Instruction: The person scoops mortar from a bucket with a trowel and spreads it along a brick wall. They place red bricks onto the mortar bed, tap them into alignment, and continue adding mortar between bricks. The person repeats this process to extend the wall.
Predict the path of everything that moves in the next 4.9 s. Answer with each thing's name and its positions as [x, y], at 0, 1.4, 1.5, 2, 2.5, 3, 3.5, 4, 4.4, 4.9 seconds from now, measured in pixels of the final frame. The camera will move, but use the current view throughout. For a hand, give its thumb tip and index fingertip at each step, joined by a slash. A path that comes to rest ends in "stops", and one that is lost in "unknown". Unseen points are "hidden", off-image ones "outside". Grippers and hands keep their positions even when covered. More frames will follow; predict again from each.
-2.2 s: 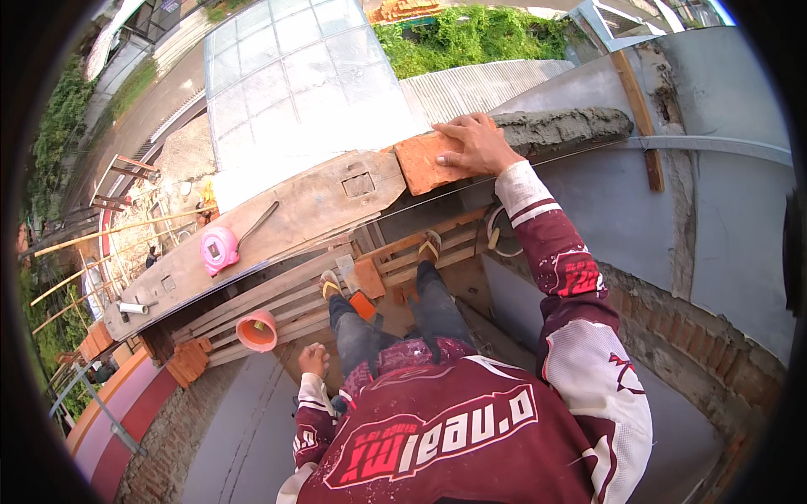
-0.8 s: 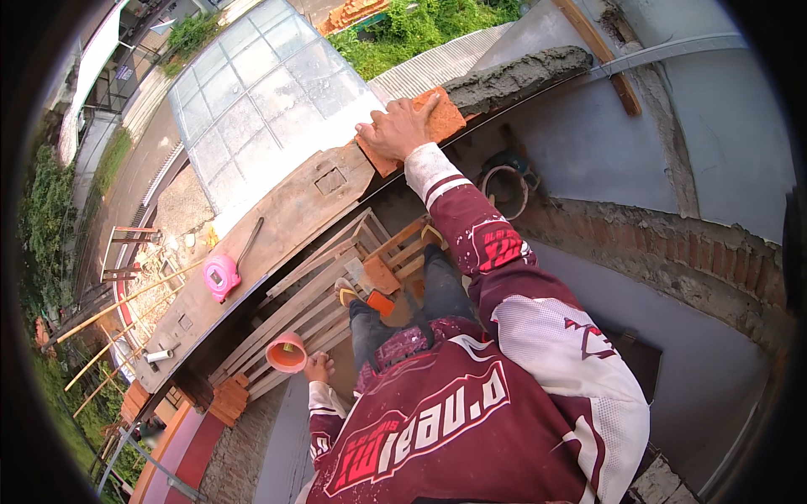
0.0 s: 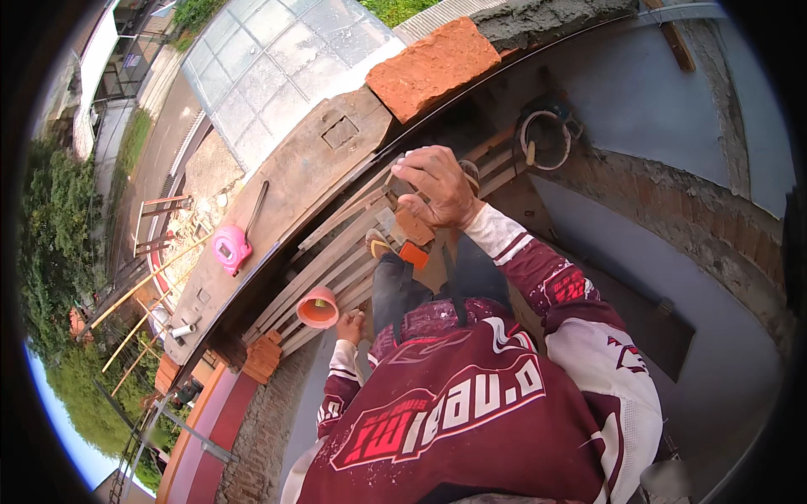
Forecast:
red brick: [414, 226] [407, 219] [413, 215] [548, 153] [543, 1] [518, 14] [514, 13] [518, 17] [521, 22] [525, 24]
left hand: [360, 311]/[359, 311] [357, 308]/[333, 290] [354, 304]/[329, 290] [406, 256]/[399, 243] [532, 48]/outside [514, 44]/outside [513, 45]/outside [529, 11]/outside [532, 19]/[494, 6] [538, 20]/[497, 7]
right hand: [400, 186]/[400, 153] [408, 228]/[417, 217] [412, 224]/[423, 214] [574, 171]/[566, 153] [568, 7]/[555, 8] [580, 135]/[581, 129] [539, 177]/[538, 172] [548, 137]/[549, 130] [532, 177]/[534, 171] [531, 171]/[533, 165]

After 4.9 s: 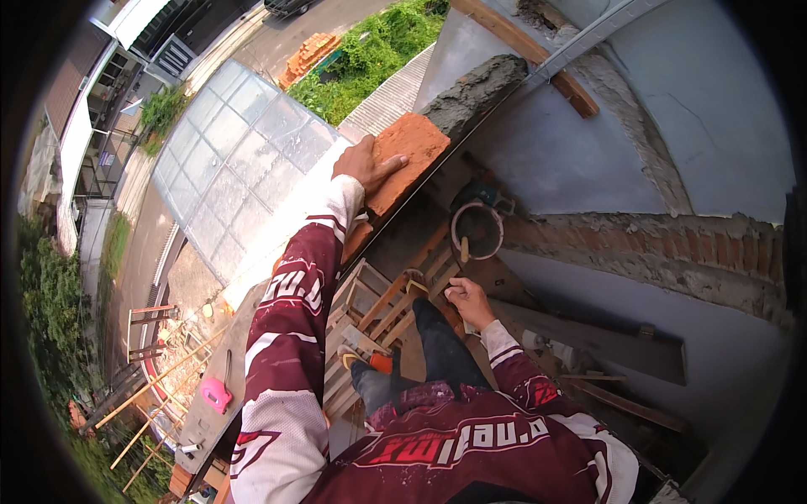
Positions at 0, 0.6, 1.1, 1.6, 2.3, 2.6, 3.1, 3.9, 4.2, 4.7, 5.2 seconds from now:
red brick: [403, 159] [406, 158] [406, 157] [396, 155] [388, 172] stops
left hand: [407, 159]/[373, 152] [411, 160]/[376, 151] [410, 160]/[376, 151] [411, 168]/[375, 138] [337, 413]/[334, 412] [368, 418]/[370, 418] [400, 408]/[398, 405] [399, 398]/[405, 399] [398, 407]/[408, 411] [387, 425]/[398, 428] [361, 440]/[368, 439]
right hand: [447, 292]/[451, 282] [445, 293]/[449, 284] [450, 300]/[455, 290] [463, 349]/[469, 347] [341, 166]/[345, 125] [353, 159]/[355, 126] [339, 125]/[340, 99] [399, 313]/[393, 300] [436, 248]/[452, 249] [418, 285]/[428, 288] [276, 438]/[262, 435]

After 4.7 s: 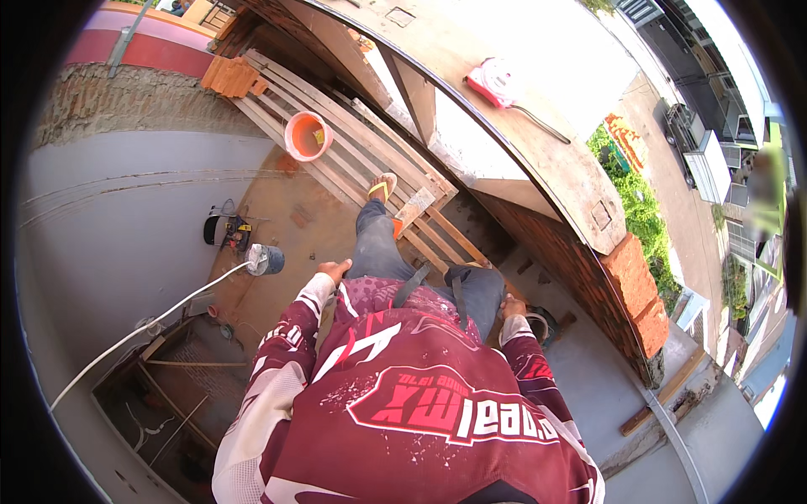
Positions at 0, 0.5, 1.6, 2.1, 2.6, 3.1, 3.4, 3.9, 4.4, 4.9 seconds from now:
left hand: [350, 261]/[343, 272] [313, 218]/[313, 226] [257, 212]/[258, 220] [228, 165]/[228, 171] [230, 140]/[228, 164] [249, 96]/[251, 106] [262, 88]/[263, 101] [239, 89]/[231, 103] [234, 90]/[235, 95] [232, 79]/[239, 90]
right hand: [506, 295]/[502, 304] [374, 132]/[376, 109] [398, 47]/[434, 17] [403, 59]/[439, 27] [414, 62]/[450, 30] [433, 4]/outside outside outside outside [224, 26]/[244, 15]

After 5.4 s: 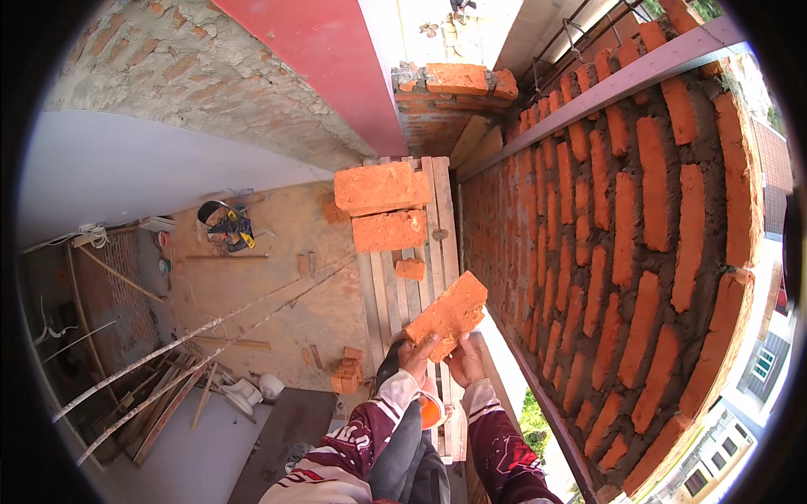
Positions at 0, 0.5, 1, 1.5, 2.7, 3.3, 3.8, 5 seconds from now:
red brick: [446, 315] [478, 418] [460, 442] [479, 472] outside outside outside outside
red brick: [375, 186] [371, 189] [384, 193] [430, 367] outside outside hidden hidden
left hand: [437, 332]/[432, 323] [382, 241]/[367, 192] [363, 221]/[364, 171] [409, 389]/[420, 332] [597, 490]/[632, 485] outside outside outside/[583, 503]
right hand: [462, 334]/[454, 326] [481, 415]/[481, 414] [451, 455]/[465, 456] [455, 481]/[471, 477] outside [365, 487]/[356, 482] outside outside

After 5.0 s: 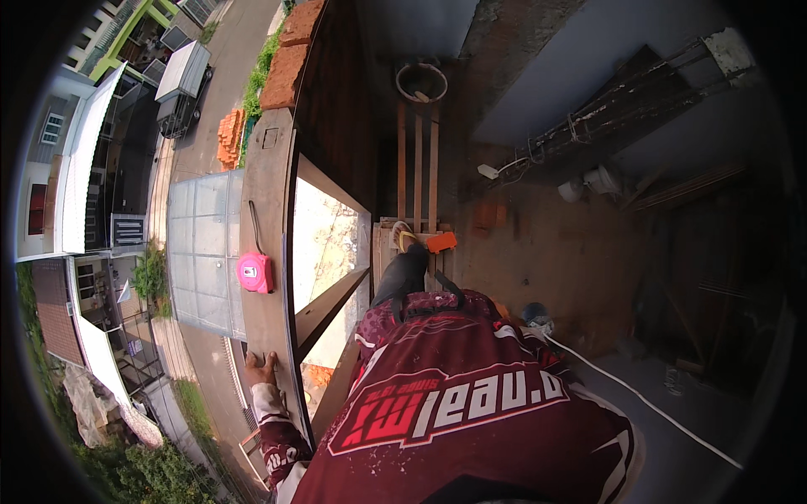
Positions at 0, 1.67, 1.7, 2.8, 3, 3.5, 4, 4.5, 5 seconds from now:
red brick: [502, 311] [372, 27] [362, 19] outside outside stops
left hand: [273, 359]/[251, 357] [356, 65]/[313, 48] [359, 52]/[311, 30] [315, 6]/outside [320, 7]/[291, 0] [315, 6]/[291, 8] [319, 5]/[305, 8] [321, 8]/[289, 9] [320, 7]/[291, 9]
right hand: [485, 319]/[497, 303] [384, 32]/[383, 33] [371, 24]/[370, 25] [517, 163]/[526, 168] [508, 156]/[513, 161] [483, 124]/[488, 129] [484, 130]/[491, 133] [484, 135]/[490, 139] [488, 127]/[493, 130]

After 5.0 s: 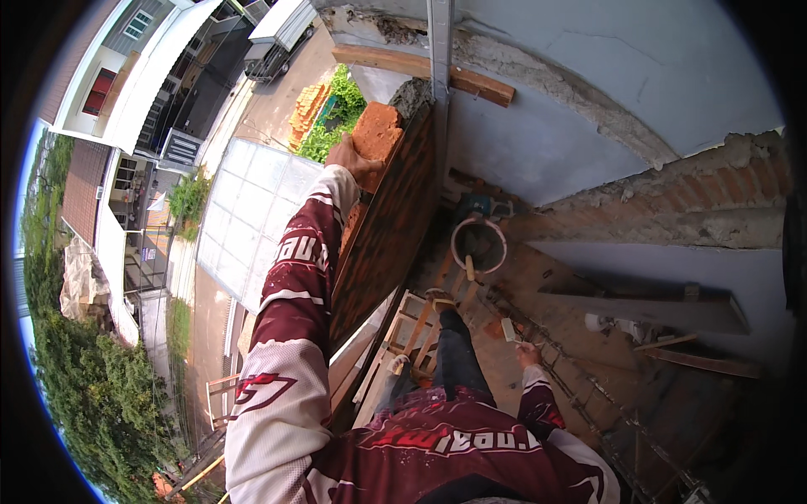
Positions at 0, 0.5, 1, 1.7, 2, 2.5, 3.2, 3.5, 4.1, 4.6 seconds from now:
left hand: [380, 166]/[347, 139] [381, 165]/[353, 141] [379, 213]/[351, 178] [422, 400]/[430, 407] [423, 395]/[436, 399] [467, 393]/[474, 385] [466, 393]/[464, 395] [449, 430]/[452, 432] [439, 437]/[447, 435] [417, 476]/[422, 475]
right hand: [514, 346]/[520, 344] [513, 349]/[517, 348] [497, 336]/[506, 330] [452, 311]/[469, 298] [438, 284]/[445, 278] [375, 339]/[374, 331] [270, 451]/[259, 446] [276, 428]/[250, 420] [272, 410]/[249, 409] [279, 415]/[252, 409]

